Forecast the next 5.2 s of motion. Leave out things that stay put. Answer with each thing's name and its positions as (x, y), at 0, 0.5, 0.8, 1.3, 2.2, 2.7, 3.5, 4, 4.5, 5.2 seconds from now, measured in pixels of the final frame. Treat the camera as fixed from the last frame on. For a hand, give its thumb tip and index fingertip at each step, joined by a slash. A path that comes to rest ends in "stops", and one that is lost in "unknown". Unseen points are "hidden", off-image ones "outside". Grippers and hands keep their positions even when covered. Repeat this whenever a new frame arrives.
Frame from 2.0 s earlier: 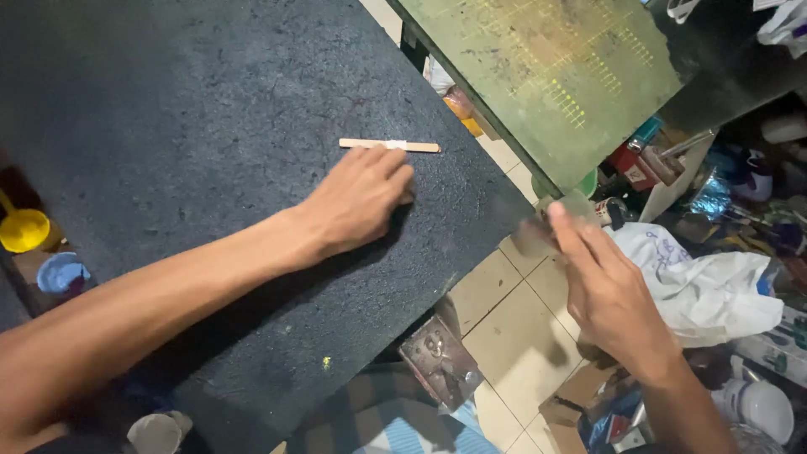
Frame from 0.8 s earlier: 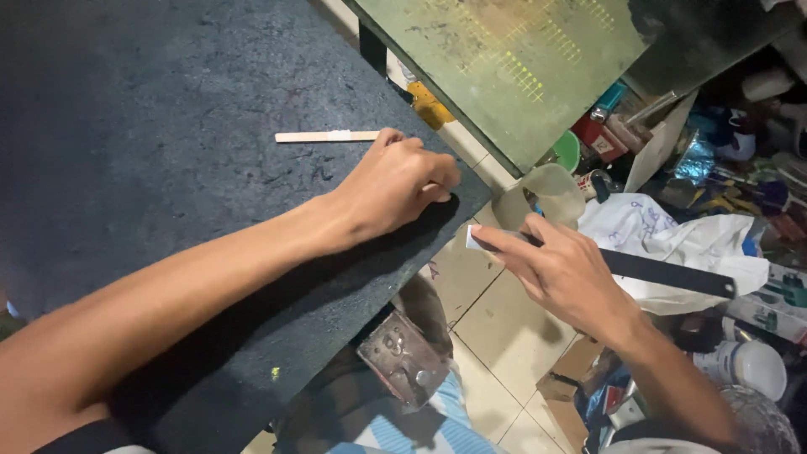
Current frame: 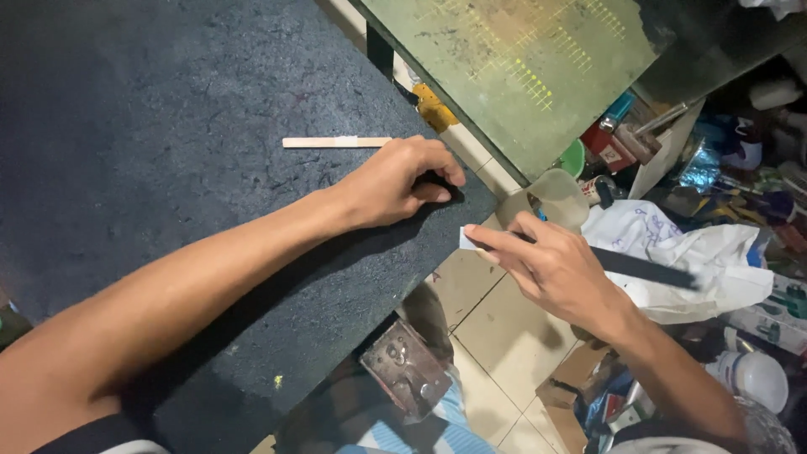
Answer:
long metal ruler: (584, 256) (594, 269) (589, 263) (560, 259) (591, 275) (587, 273) (570, 284) (570, 279) (567, 296) (570, 285)
left hand: (446, 196)/(455, 184) (445, 194)/(453, 191) (445, 192)/(454, 190) (448, 196)/(456, 194) (485, 218)/(475, 208) (492, 191)/(475, 192) (451, 159)/(474, 153) (398, 189)/(423, 181) (401, 164)/(424, 169) (444, 220)/(461, 222)
right hand: (493, 248)/(465, 230) (501, 256)/(473, 223) (502, 249)/(474, 223) (493, 235)/(466, 214) (501, 256)/(487, 233) (501, 248)/(487, 230) (491, 245)/(472, 218) (503, 237)/(486, 203) (490, 246)/(473, 217) (488, 263)/(474, 236)

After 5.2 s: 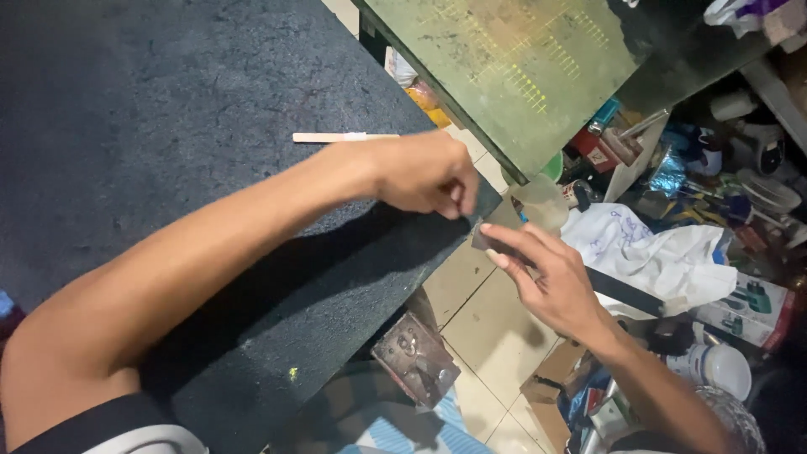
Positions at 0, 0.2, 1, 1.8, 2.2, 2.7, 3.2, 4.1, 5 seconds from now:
long metal ruler: (574, 274) (581, 278) (582, 286) (584, 272) (593, 274) (589, 295) (591, 305) (581, 299) (588, 302)
left hand: (453, 214)/(468, 215) (469, 239)/(481, 236) (470, 237)/(456, 237) (472, 184)/(446, 191) (444, 206)/(444, 195) (438, 205)/(448, 188) (447, 203)/(449, 196) (447, 200)/(447, 196) (445, 206)/(448, 194)
right hand: (494, 255)/(482, 229) (506, 266)/(497, 233) (515, 278)/(502, 246) (489, 268)/(480, 242) (488, 261)/(479, 239) (498, 254)/(482, 235) (499, 259)/(483, 235) (501, 255)/(481, 227) (501, 251)/(482, 234)

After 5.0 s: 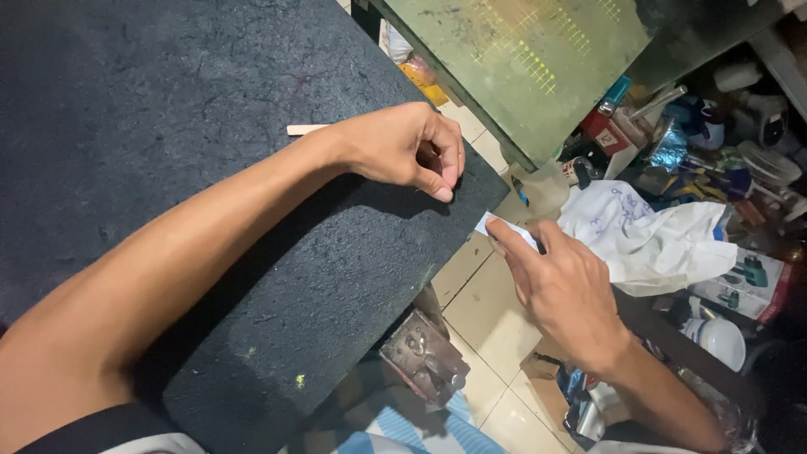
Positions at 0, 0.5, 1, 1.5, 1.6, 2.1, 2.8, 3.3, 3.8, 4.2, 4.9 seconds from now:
long metal ruler: (603, 300) (601, 302) (599, 307) (605, 310) (606, 307) (601, 306) (599, 304) (599, 305) (596, 305) (599, 305) (600, 319)
left hand: (451, 201)/(454, 188) (444, 198)/(454, 186) (465, 188)/(467, 169) (473, 170)/(477, 162) (471, 173)/(471, 167) (477, 179)/(469, 167) (463, 176)/(467, 171) (464, 192)/(460, 188) (462, 182)/(460, 182) (462, 182)/(460, 176) (477, 185)/(484, 190)

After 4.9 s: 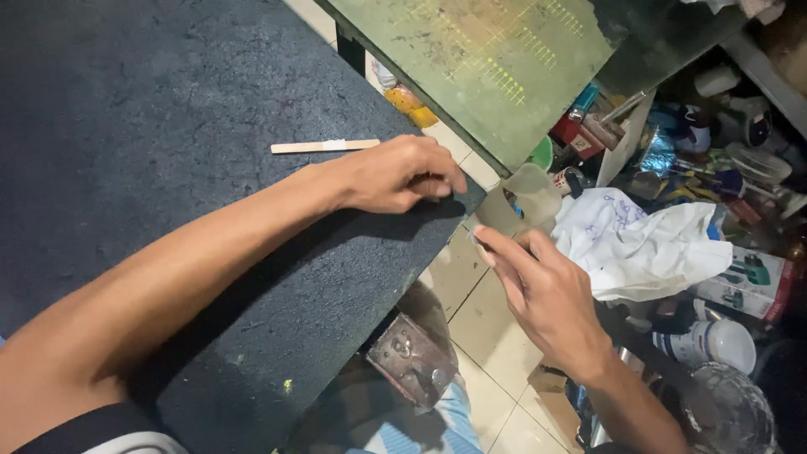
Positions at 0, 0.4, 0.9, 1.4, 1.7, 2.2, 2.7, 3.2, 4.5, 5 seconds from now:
long metal ruler: (574, 309) (592, 320) (598, 328) (587, 315) (560, 303) (507, 291) (542, 319) hidden hidden (523, 215)
left hand: (450, 189)/(457, 195) (446, 243)/(442, 252) (450, 237)/(450, 241) (452, 209)/(399, 194) (410, 203)/(418, 199) (392, 206)/(414, 220) (394, 202)/(361, 194) (399, 200)/(406, 197) (363, 214)/(380, 203) (360, 218)/(376, 203)
right hand: (494, 257)/(473, 237) (511, 282)/(493, 252) (512, 290)/(496, 255) (494, 270)/(485, 242) (488, 262)/(472, 248) (454, 295)/(438, 285) (504, 339)/(500, 282) outside/(562, 348) outside/(480, 304) (440, 173)/(439, 166)

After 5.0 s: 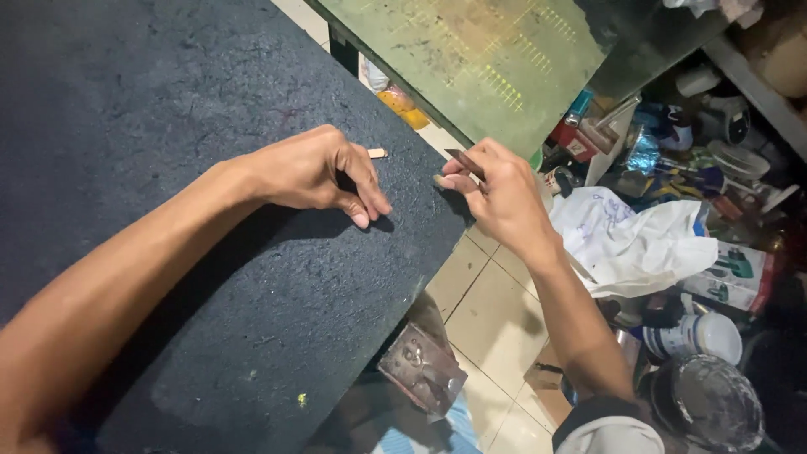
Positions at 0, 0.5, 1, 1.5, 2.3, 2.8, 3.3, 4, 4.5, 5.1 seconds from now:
long metal ruler: (530, 222) (531, 226) (511, 219) (502, 208) (508, 209) (524, 205) (505, 190) (515, 202) (508, 197) (498, 203)
left hand: (370, 229)/(386, 214) (371, 223)/(389, 218) (336, 73)/(336, 79) (327, 203)/(342, 189) (352, 178)/(328, 180) (356, 195)/(347, 185) (364, 202)/(368, 192) (373, 207)/(383, 202) (382, 201)/(386, 182) (371, 165)/(380, 161)
right hand: (446, 182)/(445, 175) (448, 179)/(439, 181) (454, 182)/(448, 181) (460, 177)/(453, 183) (450, 181)/(443, 182) (460, 175)/(450, 181) (457, 175)/(453, 177) (450, 175)/(447, 186) (456, 169)/(457, 176) (433, 194)/(444, 195)

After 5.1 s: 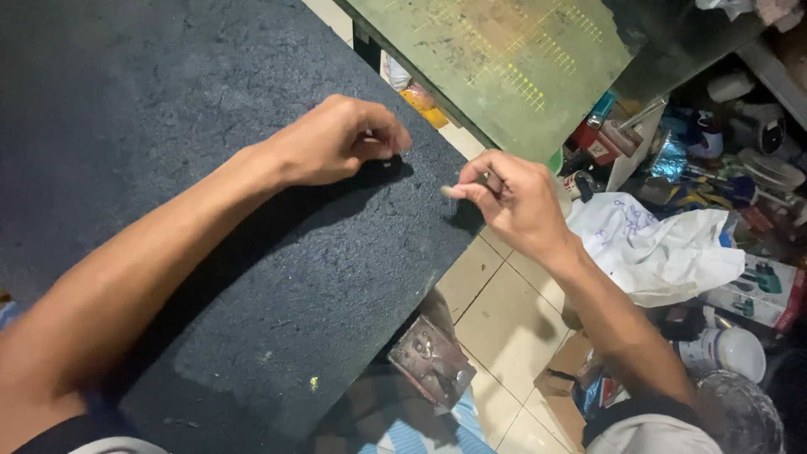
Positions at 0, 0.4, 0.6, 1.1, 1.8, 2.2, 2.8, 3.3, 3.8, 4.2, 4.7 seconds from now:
long metal ruler: (517, 195) (491, 193) (492, 195) (475, 191) (475, 205) (477, 203) (468, 198) (481, 210) (485, 203) (621, 204) (592, 209)
left hand: (392, 154)/(401, 151) (369, 109)/(377, 100) (359, 96)/(368, 88) (354, 94)/(362, 82) (371, 124)/(381, 118) (370, 121)/(380, 113) (373, 126)/(380, 116) (385, 142)/(394, 131) (408, 152)/(419, 162) (402, 231)/(401, 222) (400, 168)/(419, 174)
right hand: (452, 185)/(463, 186) (415, 170)/(410, 182) (432, 177)/(429, 183) (392, 181)/(404, 199) (404, 193)/(395, 212) (427, 214)/(407, 209) (364, 211)/(400, 211) (394, 219)/(377, 217) (380, 272)/(395, 169) (488, 169)/(490, 161) (482, 182)/(487, 164)

